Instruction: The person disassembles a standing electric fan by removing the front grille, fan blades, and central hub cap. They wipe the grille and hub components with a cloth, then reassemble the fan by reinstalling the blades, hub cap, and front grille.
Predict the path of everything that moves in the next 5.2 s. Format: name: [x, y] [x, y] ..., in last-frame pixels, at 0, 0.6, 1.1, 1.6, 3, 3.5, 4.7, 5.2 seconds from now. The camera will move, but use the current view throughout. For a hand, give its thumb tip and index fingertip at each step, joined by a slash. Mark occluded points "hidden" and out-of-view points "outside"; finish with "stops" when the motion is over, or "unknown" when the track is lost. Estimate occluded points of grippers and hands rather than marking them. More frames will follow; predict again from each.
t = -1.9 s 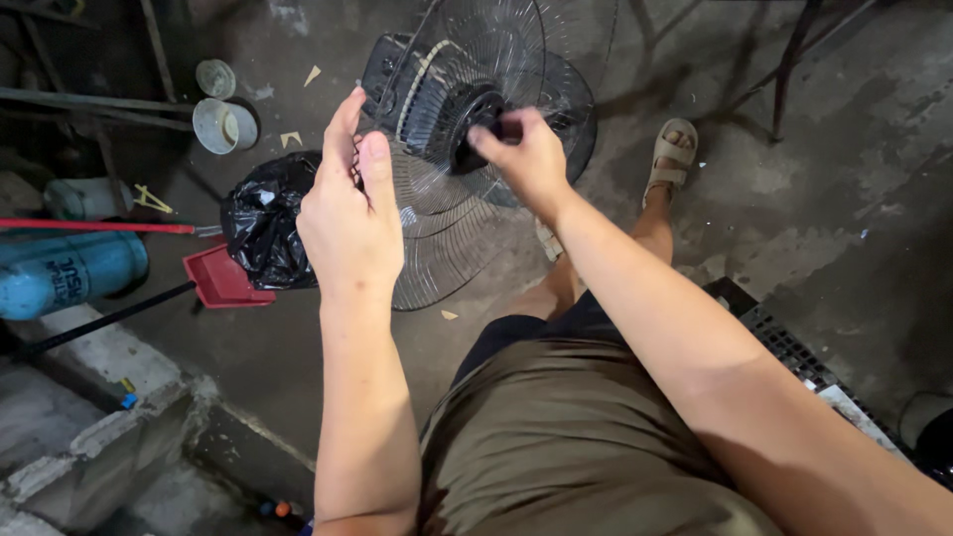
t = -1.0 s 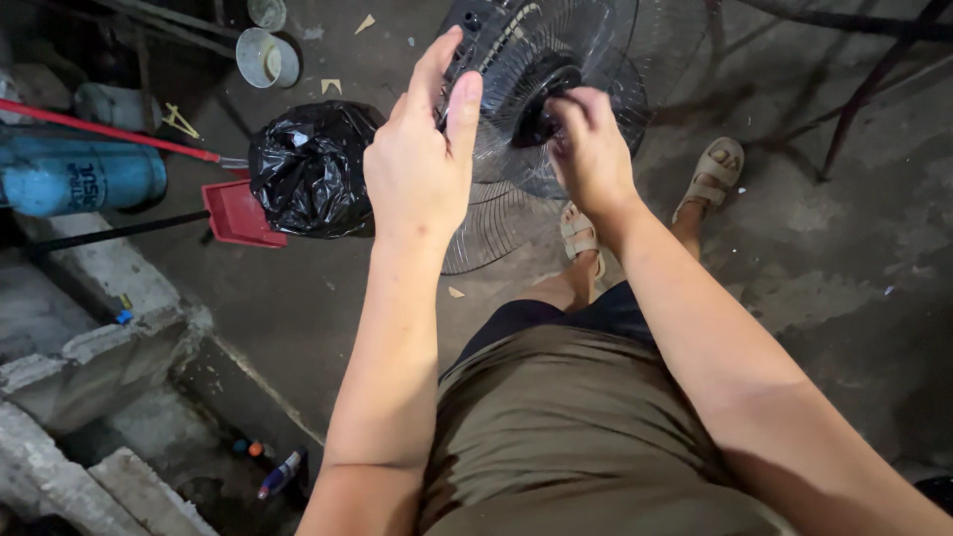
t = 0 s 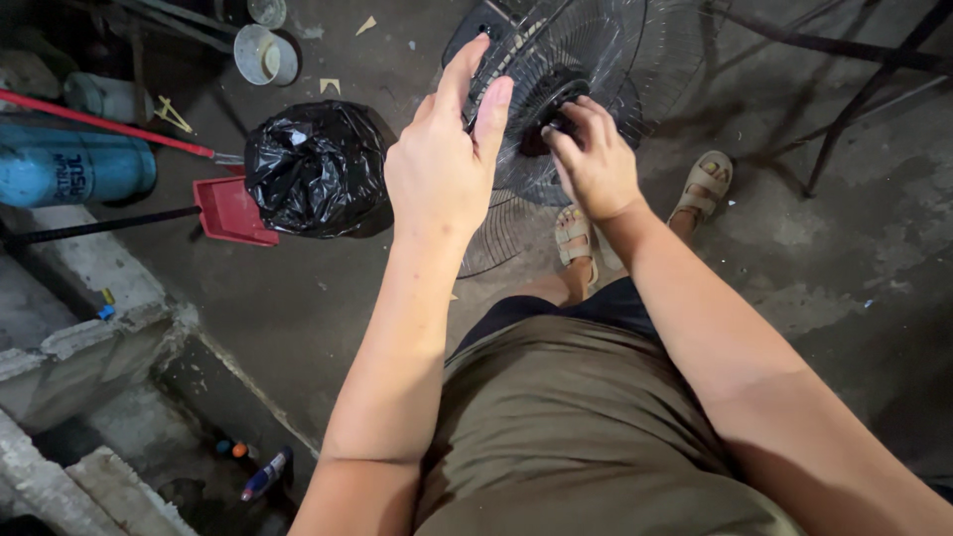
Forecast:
black wire rear fan grille: [554, 113] [546, 106] [532, 117] [565, 120] outside outside stops
black plastic lock ring: [557, 125] [564, 124] [556, 130] [612, 153] outside outside outside outside
left hand: [505, 88]/[477, 39] [507, 84]/[479, 36] [507, 81]/[469, 36] [540, 157]/[491, 101] outside outside outside outside
right hand: [555, 153]/[552, 128] [554, 145]/[578, 110] [568, 153]/[565, 125] [622, 138]/[612, 130] outside outside outside outside

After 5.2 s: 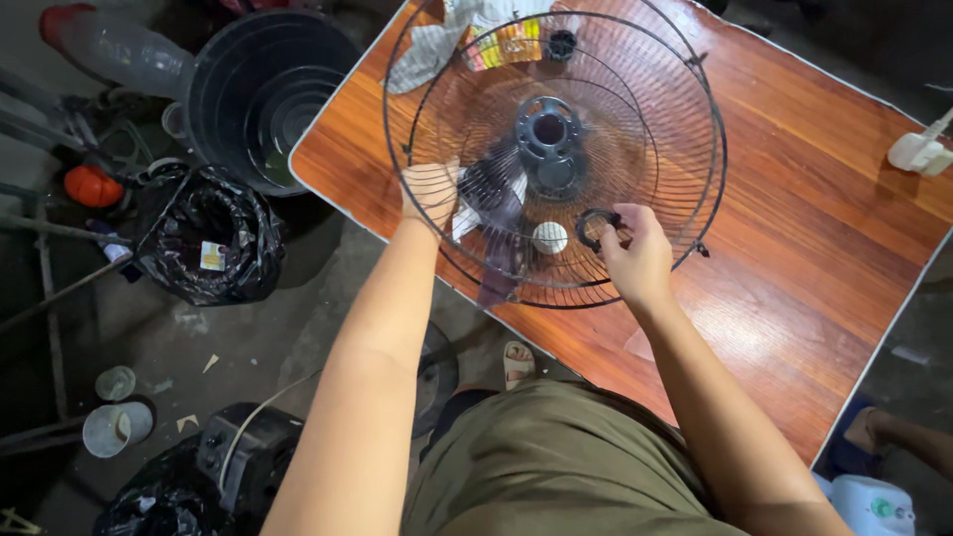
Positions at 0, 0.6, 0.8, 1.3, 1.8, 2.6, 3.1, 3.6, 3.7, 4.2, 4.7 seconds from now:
black wire rear fan grille: [548, 130] [548, 130] [548, 130] [548, 130] [548, 130] [548, 130] [548, 130] [548, 130] [548, 130] [546, 163] [516, 103]
black plastic lock ring: [599, 229] [599, 224] [605, 228] [570, 271] [484, 375] [551, 354] [575, 371] [728, 280] [731, 299] [697, 332] [720, 344]
white cleaning cloth: [484, 201] [430, 159] [332, 155] [533, 236] [505, 308] [560, 280] [540, 285] [527, 275] [520, 304] [517, 342] [500, 306]
left hand: [449, 160]/[450, 178] [358, 139]/[378, 139] [268, 128]/[270, 121] [533, 238]/[527, 218] [517, 224]/[515, 245] [550, 257]/[570, 232] [503, 231]/[554, 261] [492, 218]/[522, 227] [507, 236]/[531, 254] [515, 280]/[519, 268] [492, 247]/[503, 223]
right hand: [606, 228]/[621, 208] [602, 230]/[616, 211] [601, 229]/[621, 207] [556, 245]/[545, 233] [523, 290]/[526, 279] [584, 260]/[617, 236] [545, 290]/[566, 277] [708, 271]/[715, 274] [722, 287]/[729, 295] [655, 307]/[659, 303] [539, 249]/[545, 222]

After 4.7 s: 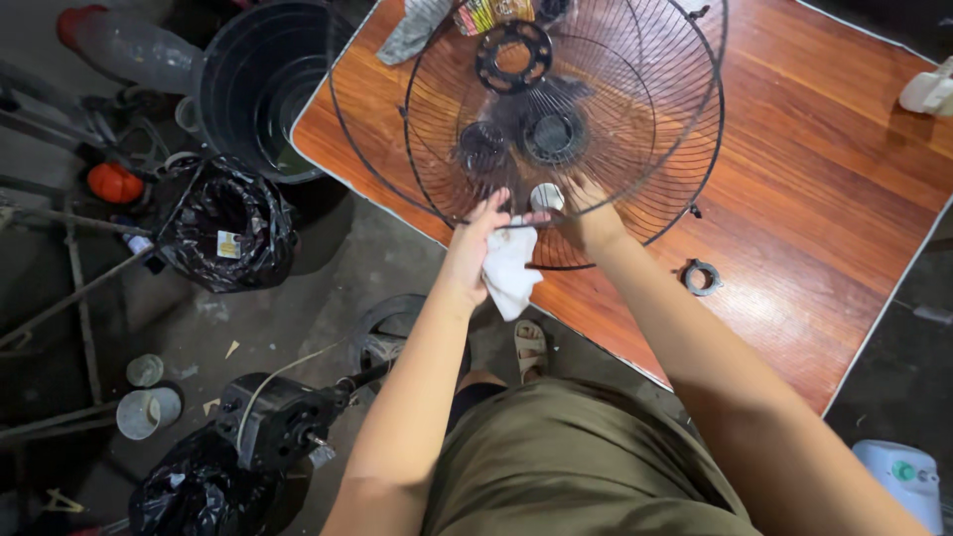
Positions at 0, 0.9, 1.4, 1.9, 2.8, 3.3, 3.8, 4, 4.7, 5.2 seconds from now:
black wire rear fan grille: [514, 60] [522, 91] [532, 106] stops
white cleaning cloth: [511, 271] [496, 285] [478, 265] [610, 218] [613, 209] [556, 192] [572, 173] [585, 196] [611, 219] [613, 252]
white round hub cap: [546, 197] [646, 221] [616, 230] hidden hidden [626, 188] [595, 196] [633, 224] [704, 202] [689, 278]
left hand: [501, 215]/[512, 191] [501, 219]/[507, 236] [469, 230]/[477, 205] [611, 243]/[607, 174] [582, 195]/[582, 223] [545, 183]/[576, 164] [569, 199]/[585, 180] [575, 198]/[586, 181] [566, 181]/[602, 174] [599, 225]/[611, 217]
right hand: [550, 218]/[556, 191] [623, 239]/[652, 197] [649, 219]/[627, 216] [602, 247]/[596, 235] [613, 241]/[606, 232] [648, 207]/[642, 200] [589, 232]/[616, 195] [589, 226]/[604, 203] [703, 222]/[684, 216] [681, 265]/[706, 260]

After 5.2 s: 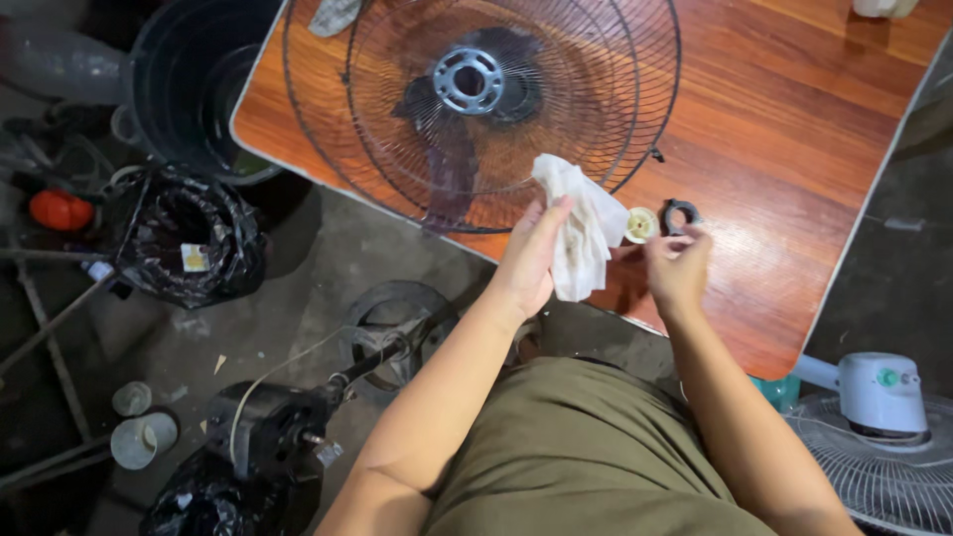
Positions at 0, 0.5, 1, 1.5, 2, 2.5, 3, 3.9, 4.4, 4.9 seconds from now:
white cleaning cloth: [581, 226] [469, 283] [404, 342] [322, 407] [300, 404] [300, 385] [403, 337] [328, 327] [344, 354] [401, 338]
black fan motor on stand: [267, 430] [267, 430] [267, 430] [270, 407] [272, 404] [268, 412] [278, 409] [276, 408] [280, 403] [295, 399]
left hand: [563, 199]/[576, 190] [447, 311]/[489, 289] [290, 450]/[261, 437] [304, 426]/[290, 413] [303, 428]/[295, 415] [315, 431]/[294, 419] [316, 431]/[296, 420] [314, 429]/[299, 419] stops
right hand: [653, 233]/[677, 226] [488, 335]/[483, 298] [413, 334]/[404, 323] [338, 452]/[314, 428] [322, 437]/[283, 426] [320, 376]/[309, 364] [377, 325]/[378, 326] [342, 331]/[341, 335] [360, 374]/[344, 360] [406, 347]/[394, 344]

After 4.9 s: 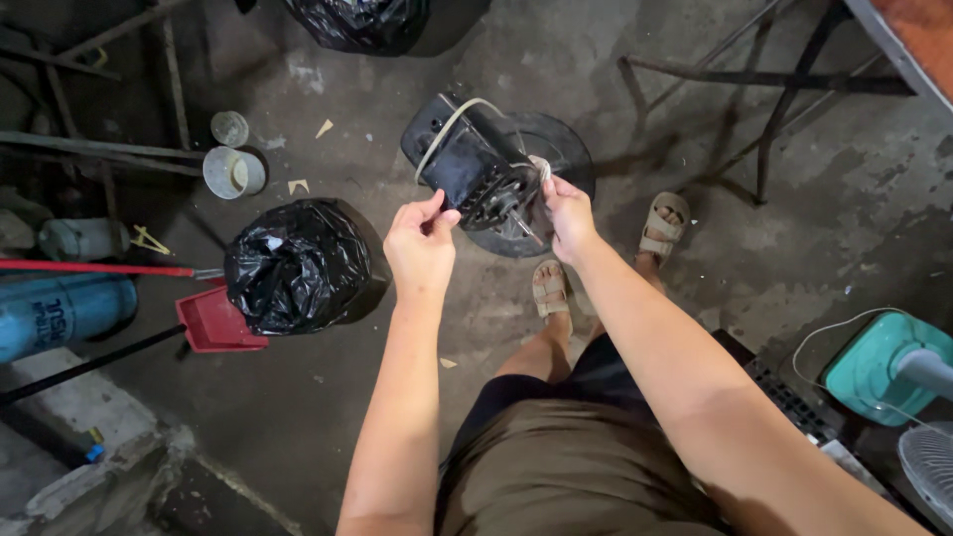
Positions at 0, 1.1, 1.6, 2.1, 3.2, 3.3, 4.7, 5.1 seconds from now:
white cleaning cloth: [542, 170] [517, 160] [504, 185] [545, 184] [443, 146] [443, 164] outside outside
black fan motor on stand: [469, 161] [445, 165] [446, 167] [443, 170] [455, 159] [459, 154] [440, 135] [440, 135]
left hand: [454, 212]/[441, 195] [457, 212]/[438, 202] [458, 211]/[438, 204] [459, 212]/[437, 203] [486, 224]/[418, 189] [479, 221]/[421, 186] [606, 38]/[587, 24] outside
right hand: [544, 182]/[530, 175] [512, 199]/[515, 158] [498, 242]/[493, 209] [554, 198]/[547, 192] [457, 219]/[456, 210] [457, 231]/[457, 221] [696, 56]/outside outside

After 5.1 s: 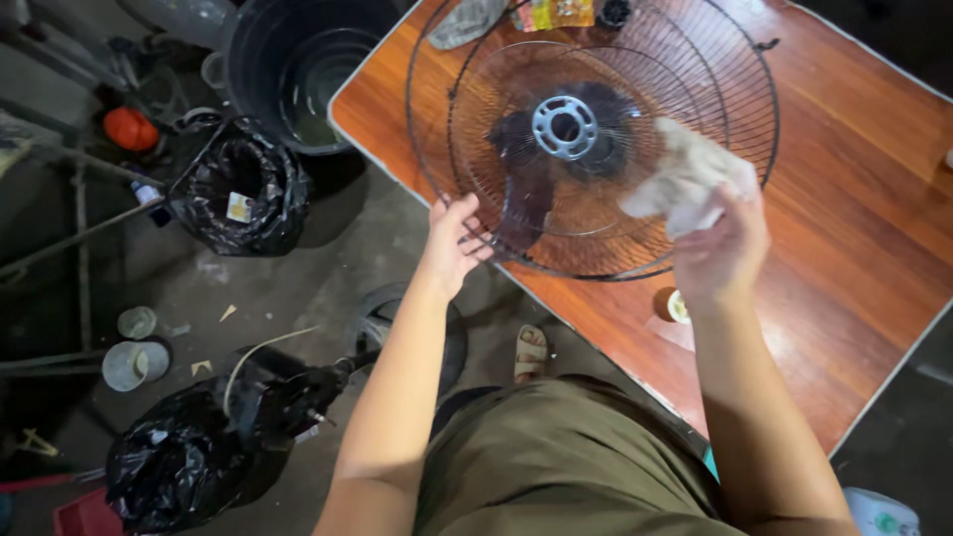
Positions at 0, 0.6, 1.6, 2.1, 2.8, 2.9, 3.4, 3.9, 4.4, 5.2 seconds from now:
black wire rear fan grille: [564, 128] [586, 135] [657, 131] [656, 144] [584, 87] [589, 95] [596, 93] [601, 95] [609, 97] [639, 64]
white cleaning cloth: [692, 179] [745, 149] [824, 2] [500, 124] [776, 107] [803, 49] [517, 231] [753, 150] [610, 243] [742, 168]
left hand: [466, 204]/[441, 198] [488, 249]/[475, 196] [505, 287]/[500, 209] [501, 290]/[505, 219] [463, 268]/[443, 191] [466, 271]/[449, 195] [472, 271]/[450, 195] [459, 265]/[442, 188] [464, 263]/[444, 186] [472, 251]/[465, 174]
right hand: [726, 189]/[717, 163] [717, 164]/[732, 133] [793, 8]/outside [516, 163]/[504, 144] [759, 172]/[766, 117] [743, 144]/[769, 68] [541, 284]/[514, 250] [784, 195]/[761, 152] [626, 278]/[617, 246] [829, 174]/[783, 160]

